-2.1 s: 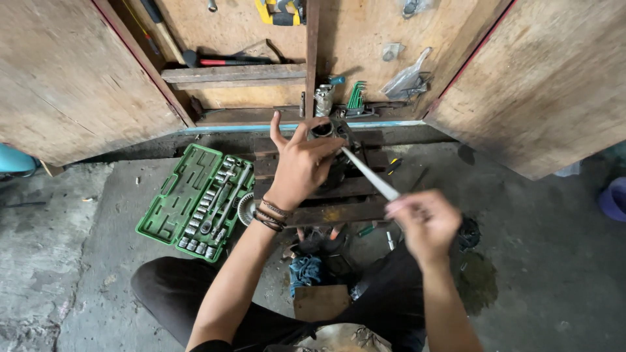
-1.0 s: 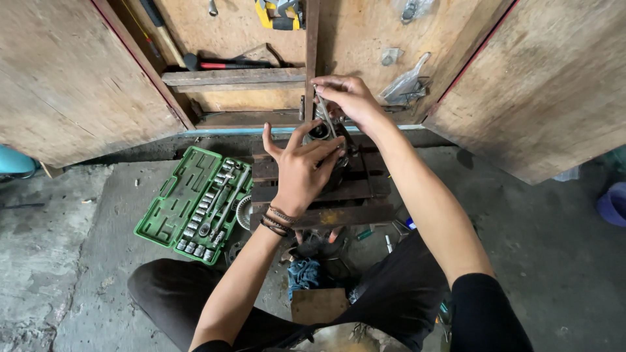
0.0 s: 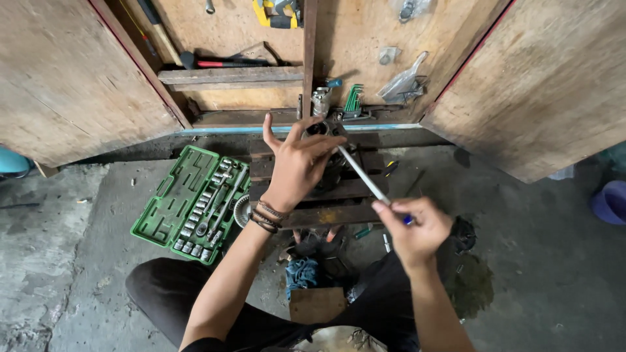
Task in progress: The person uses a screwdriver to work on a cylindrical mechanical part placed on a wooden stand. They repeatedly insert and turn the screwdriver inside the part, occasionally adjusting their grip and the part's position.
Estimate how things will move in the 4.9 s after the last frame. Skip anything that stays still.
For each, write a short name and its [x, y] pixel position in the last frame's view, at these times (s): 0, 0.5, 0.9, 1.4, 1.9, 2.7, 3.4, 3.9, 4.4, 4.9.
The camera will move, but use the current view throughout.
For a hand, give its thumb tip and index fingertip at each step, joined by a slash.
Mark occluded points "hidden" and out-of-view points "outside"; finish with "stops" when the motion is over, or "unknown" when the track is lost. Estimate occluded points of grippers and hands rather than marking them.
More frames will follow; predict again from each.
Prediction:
silver L-shaped hex key: [363, 176] [345, 187] [342, 187] [360, 183] [345, 117] [327, 115] [347, 114] [363, 179] [334, 190] [362, 183]
right hand: [372, 203]/[392, 207] [338, 222]/[355, 225] [333, 222]/[350, 225] [371, 214]/[384, 219] [352, 86]/[354, 83] [318, 81]/[316, 77] [359, 79]/[359, 77] [372, 208]/[393, 210] [324, 227]/[334, 229] [376, 214]/[383, 216]

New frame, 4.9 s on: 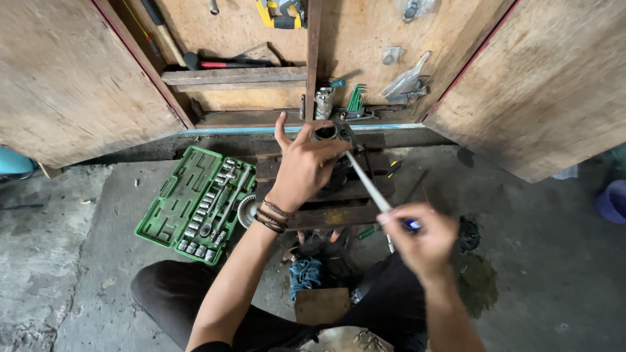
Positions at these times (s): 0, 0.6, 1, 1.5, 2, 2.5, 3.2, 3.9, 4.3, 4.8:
silver L-shaped hex key: [368, 183] [345, 115] [329, 117] [329, 115] [333, 112] [380, 147] [356, 191] [343, 194] [381, 150] [331, 116]
left hand: [342, 152]/[348, 148] [342, 152]/[346, 136] [344, 150]/[345, 138] [343, 148]/[345, 142] [344, 144]/[346, 135] [339, 146]/[348, 135] [344, 150]/[350, 151] [342, 153]/[349, 154] [344, 152]/[350, 144] [342, 149]/[346, 138]
right hand: [381, 214]/[389, 216] [345, 86]/[343, 82] [318, 83]/[313, 77] [318, 82]/[314, 76] [321, 74]/[318, 68] [417, 147]/[427, 144] [353, 228]/[366, 228] [338, 233]/[347, 235] [422, 149]/[426, 148] [323, 86]/[322, 78]

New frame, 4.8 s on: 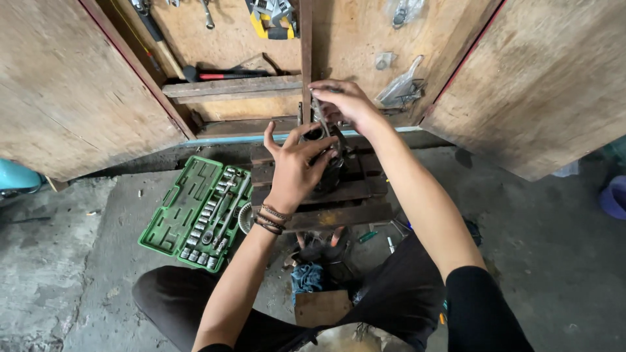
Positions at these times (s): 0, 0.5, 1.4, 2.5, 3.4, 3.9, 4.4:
silver L-shaped hex key: [323, 119] [321, 118] [330, 107] [337, 192] [338, 120] [320, 120] [319, 120]
left hand: [334, 150]/[337, 139] [336, 151]/[338, 140] [337, 150]/[341, 136] [330, 155]/[341, 153] [334, 156]/[338, 144] [335, 155]/[336, 144] [341, 148]/[338, 133]
right hand: [316, 91]/[314, 83] [310, 89]/[306, 79] [326, 79]/[322, 71] [331, 228]/[342, 229] [338, 89]/[337, 83] [307, 92]/[302, 86] [302, 93]/[298, 89]

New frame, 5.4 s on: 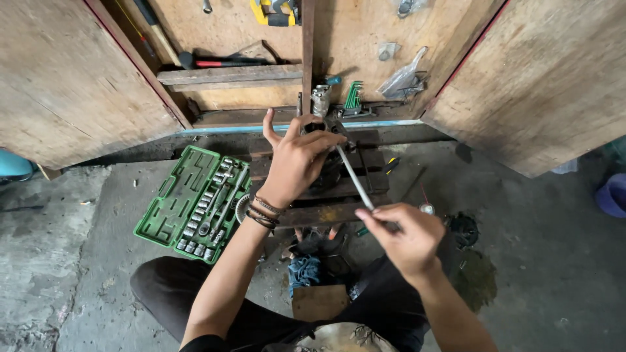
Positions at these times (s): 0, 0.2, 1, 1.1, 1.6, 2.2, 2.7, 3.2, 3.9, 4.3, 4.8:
silver L-shaped hex key: [355, 179] [341, 187] [369, 133] [361, 122] [319, 112] [337, 101] [353, 104] [320, 207] [306, 216] stops
long dark bolt: hidden hidden hidden hidden hidden hidden hidden [330, 157] [329, 152] [332, 147] [339, 140]
left hand: [334, 145]/[341, 142] [331, 147]/[341, 145] [331, 145]/[337, 135] [331, 144]/[336, 130] [334, 145]/[336, 131] [338, 147]/[341, 133] [340, 152]/[344, 132] [290, 195]/[297, 198] [272, 201]/[279, 210] [281, 203]/[287, 212] [282, 204]/[288, 214]
right hand: [361, 211]/[376, 216] [336, 223]/[350, 228] [401, 126]/[407, 125] [384, 102]/[387, 95] [308, 79]/[305, 72] [338, 67]/[336, 59] [365, 74]/[361, 69] [347, 211]/[342, 193] [331, 156]/[328, 147] [336, 145]/[332, 134] [349, 126]/[345, 114]

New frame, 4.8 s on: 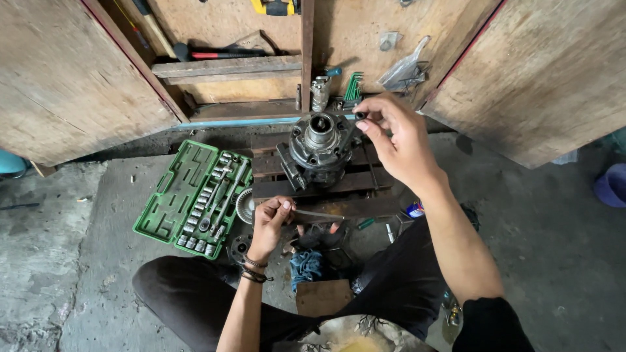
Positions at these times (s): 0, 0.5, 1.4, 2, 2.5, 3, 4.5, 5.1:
long dark bolt: [350, 134] [406, 111] [372, 168] [371, 163] [371, 163] [372, 163] [370, 164] [361, 169]
right hand: [361, 120]/[357, 107] [444, 98]/[447, 87] [377, 190]/[383, 189] [374, 193]/[378, 187] [375, 197]/[381, 183] [373, 194]/[371, 181] [370, 196]/[375, 182] [387, 195]/[390, 185]

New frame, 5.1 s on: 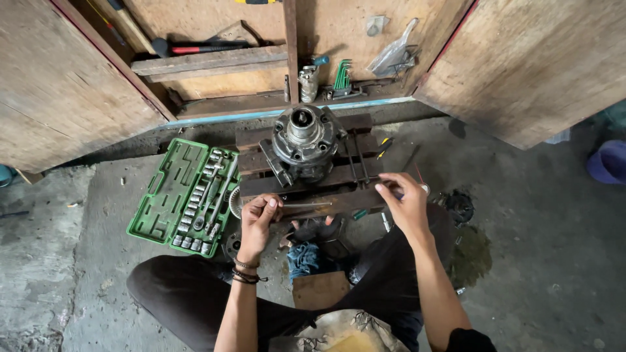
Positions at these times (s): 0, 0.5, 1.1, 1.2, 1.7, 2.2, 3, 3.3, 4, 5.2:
silver L-shaped hex key: [303, 204] [303, 204] [305, 206] [305, 206] [306, 206] [319, 204] [387, 201] [392, 204] [389, 182] [337, 148]
long dark bolt: [350, 160] [350, 160] [336, 171] [337, 169] [344, 169] stops
left hand: [275, 199]/[282, 208] [275, 199]/[282, 208] [275, 200]/[283, 208] [276, 200]/[283, 208] [274, 200]/[282, 209] [298, 197]/[296, 189] [291, 169]/[264, 139] [274, 160]/[249, 130] [259, 130]/[269, 113] [264, 110]/[281, 113]
right hand: [375, 187]/[378, 176] [367, 180]/[364, 175] [328, 187]/[333, 176] [333, 187]/[337, 178] [340, 189]/[349, 179] [337, 214]/[334, 210] [398, 220]/[391, 220] [403, 225]/[396, 227] [404, 199]/[396, 198] [360, 160]/[350, 151]

